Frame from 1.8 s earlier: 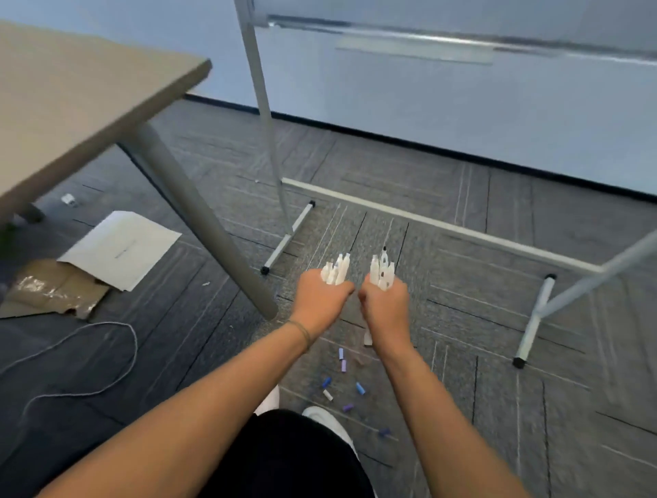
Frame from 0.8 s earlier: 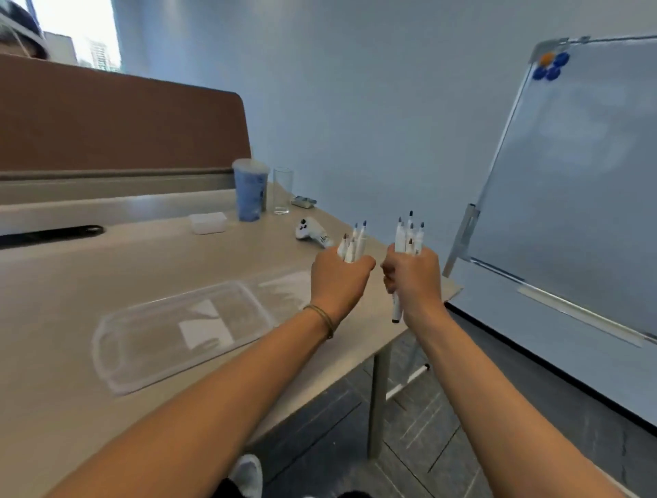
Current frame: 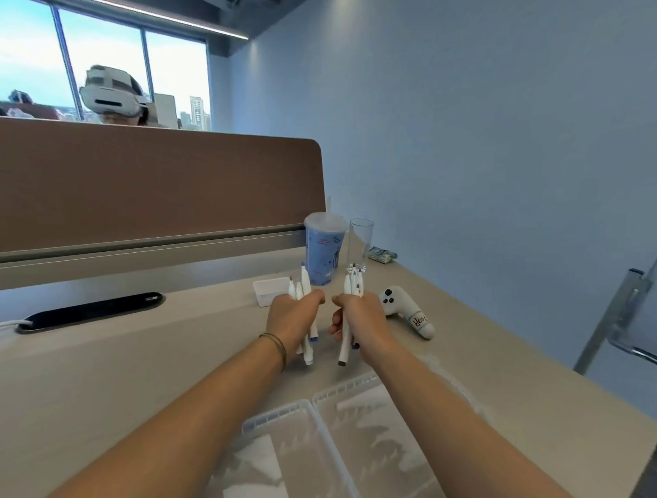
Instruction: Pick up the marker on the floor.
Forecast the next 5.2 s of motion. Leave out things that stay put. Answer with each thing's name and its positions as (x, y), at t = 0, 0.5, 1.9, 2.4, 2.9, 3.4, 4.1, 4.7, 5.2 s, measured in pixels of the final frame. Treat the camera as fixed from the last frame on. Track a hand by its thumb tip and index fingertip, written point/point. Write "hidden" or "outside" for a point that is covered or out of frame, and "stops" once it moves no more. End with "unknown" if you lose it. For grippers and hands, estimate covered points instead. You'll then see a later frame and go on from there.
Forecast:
bunch of white markers: (304, 313) (300, 333) (308, 343) (308, 343) hidden hidden hidden hidden hidden
bunch of white markers: (351, 308) (335, 327) (324, 322) (324, 322) hidden hidden hidden hidden hidden
left hand: (320, 296)/(315, 306) (320, 305)/(301, 320) (399, 386)/(398, 361) outside outside outside outside outside outside
right hand: (336, 302)/(335, 305) (326, 308)/(329, 318) (418, 381)/(401, 362) outside outside outside outside outside outside

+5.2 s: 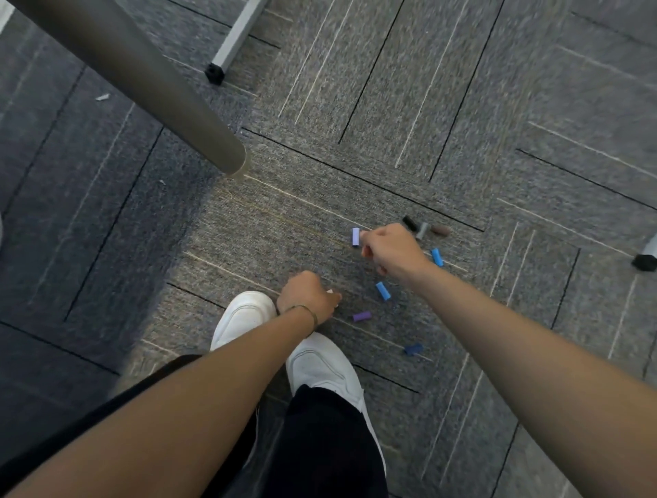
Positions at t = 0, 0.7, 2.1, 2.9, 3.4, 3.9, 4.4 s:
black marker cap: (410, 223) (410, 223) (410, 223) (410, 223) (409, 225) (413, 215) (417, 203)
purple marker cap: (361, 316) (361, 316) hidden (377, 248) (385, 241) (394, 232) (404, 224)
cream marker cap: (331, 293) hidden hidden (371, 254) hidden hidden hidden
left hand: (341, 291)/(321, 310) (349, 279)/(328, 288) (384, 254)/(363, 269) (388, 215)/(390, 238) (415, 217)/(401, 214) (419, 228)/(412, 216) (425, 187)/(441, 208)
right hand: (364, 235)/(365, 259) (342, 234)/(354, 246) (388, 272)/(395, 286) (426, 219)/(432, 240) (423, 219)/(427, 235) (470, 191)/(473, 224) (434, 234)/(448, 232)

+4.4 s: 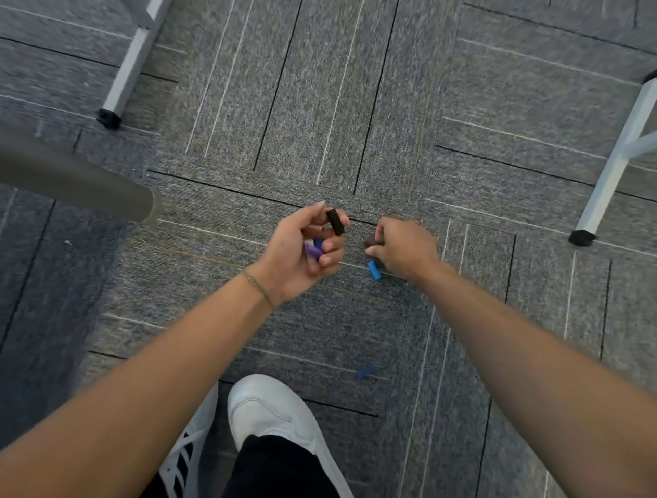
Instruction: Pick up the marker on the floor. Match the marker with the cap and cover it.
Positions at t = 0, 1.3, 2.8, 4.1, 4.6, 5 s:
black marker cap: (335, 221) (348, 307) hidden hidden hidden hidden
bright blue marker cap: (375, 270) (364, 299) hidden hidden hidden hidden
purple marker cap: (313, 249) (338, 326) hidden hidden hidden hidden
left hand: (328, 207)/(346, 227) (360, 292)/(376, 309) unknown
right hand: (366, 246)/(379, 242) (363, 340)/(379, 371) unknown

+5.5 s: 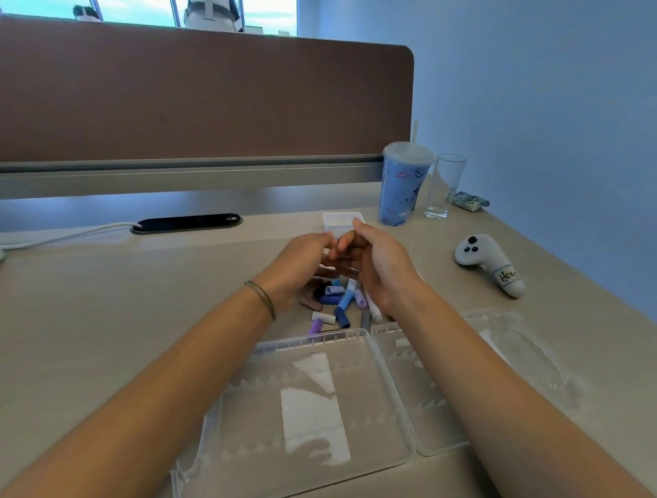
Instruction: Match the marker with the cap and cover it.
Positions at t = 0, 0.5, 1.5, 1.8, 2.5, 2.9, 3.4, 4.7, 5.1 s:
black-tipped white marker: hidden hidden (275, 247) (245, 252) (265, 268) (271, 267) (261, 278) (241, 297) (241, 297)
lavender-tipped white marker: (303, 273) (303, 273) (303, 273) (303, 273) (303, 273) (303, 273) (303, 273) (311, 255) (286, 264)
black marker cap: (319, 294) (319, 294) (319, 294) (294, 292) (324, 236) (307, 248) (294, 253) hidden hidden
left hand: (331, 231)/(346, 252) (378, 244)/(386, 254) (284, 223)/(293, 249) (255, 251)/(255, 277) (285, 265)/(300, 274) (293, 258)/(308, 267) (279, 264)/(288, 276) (307, 258)/(308, 256) (289, 256)/(297, 251)
right hand: (354, 223)/(337, 251) (401, 241)/(401, 253) (305, 262)/(310, 268) (297, 292)/(294, 292) (322, 232)/(305, 233) (301, 232)/(302, 242) (303, 241)/(286, 240) (346, 277)/(340, 281) (330, 284)/(326, 283)

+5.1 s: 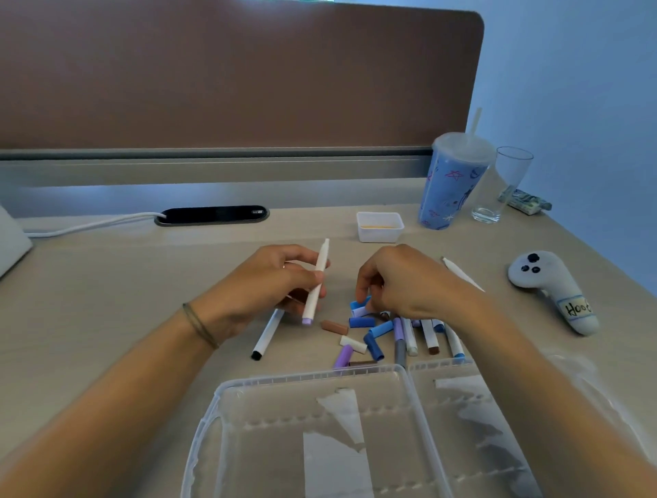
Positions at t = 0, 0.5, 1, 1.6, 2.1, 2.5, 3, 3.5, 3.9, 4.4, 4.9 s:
lavender-tipped white marker: (316, 281) (300, 286) (319, 288) (319, 279) (299, 302) (295, 325) (282, 345) stops
brown-tipped white marker: (386, 307) (386, 307) (386, 307) (386, 307) (386, 307) (386, 307) (387, 292) (357, 285) (306, 283) (300, 284) (314, 295)
pale lavender marker cap: (359, 311) (360, 295) (358, 270) (342, 247) (321, 268) (307, 294) hidden hidden hidden hidden hidden
left hand: (319, 273)/(329, 265) (316, 284)/(321, 286) (329, 295)/(335, 291) (332, 288)/(324, 288) (316, 290)/(307, 298) (304, 308)/(285, 311) (313, 288)/(296, 304) (343, 261)/(350, 279) (307, 259)/(315, 281) (310, 258)/(321, 279) (330, 266)/(338, 289)
right hand: (364, 304)/(359, 302) (354, 296)/(363, 294) (356, 266)/(352, 265) (332, 273)/(341, 236) (346, 267)/(338, 257) (408, 261)/(403, 274) (376, 285)/(401, 285) (356, 286)/(367, 306) (327, 311)/(335, 314) (346, 272)/(343, 273) (383, 239)/(365, 240)

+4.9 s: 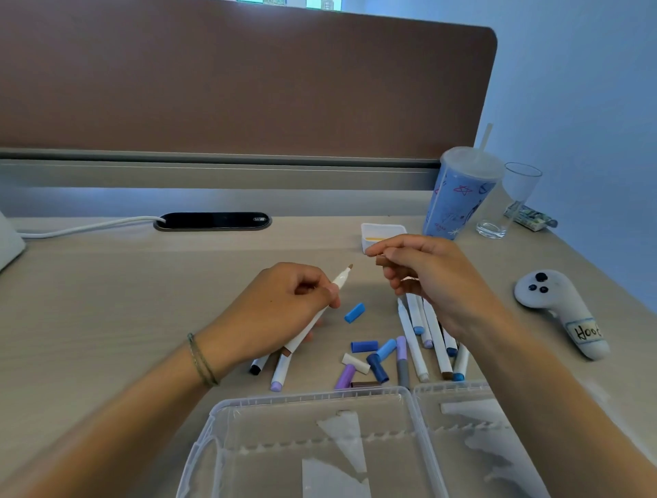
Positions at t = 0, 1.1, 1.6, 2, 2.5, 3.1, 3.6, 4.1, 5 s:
brown-tipped white marker: (317, 310) (324, 321) (304, 349) (290, 371) stops
cream-tipped white marker: (412, 340) (412, 340) (412, 340) (430, 352) (390, 342) (316, 328) (314, 320) (325, 328) (337, 341)
cream marker cap: (355, 363) (355, 363) (355, 363) (355, 363) (355, 363) (347, 360) (362, 309) (369, 271) (350, 284)
light brown marker cap: hidden (342, 271) (311, 310) (308, 303) hidden hidden hidden hidden hidden
left hand: (334, 280)/(342, 304) (341, 295)/(339, 310) (320, 319)/(294, 327) (325, 310)/(290, 320) (361, 301)/(356, 299) (322, 301)/(321, 301) (325, 286)/(324, 303) (342, 292)/(342, 300) (346, 309)/(337, 322)
right hand: (389, 252)/(370, 253) (343, 281)/(332, 250) (404, 303)/(408, 316) (402, 313)/(419, 313) (364, 292)/(370, 314) (347, 365)/(366, 354) (370, 319)/(373, 320) (380, 266)/(371, 265) (358, 268)/(349, 268)

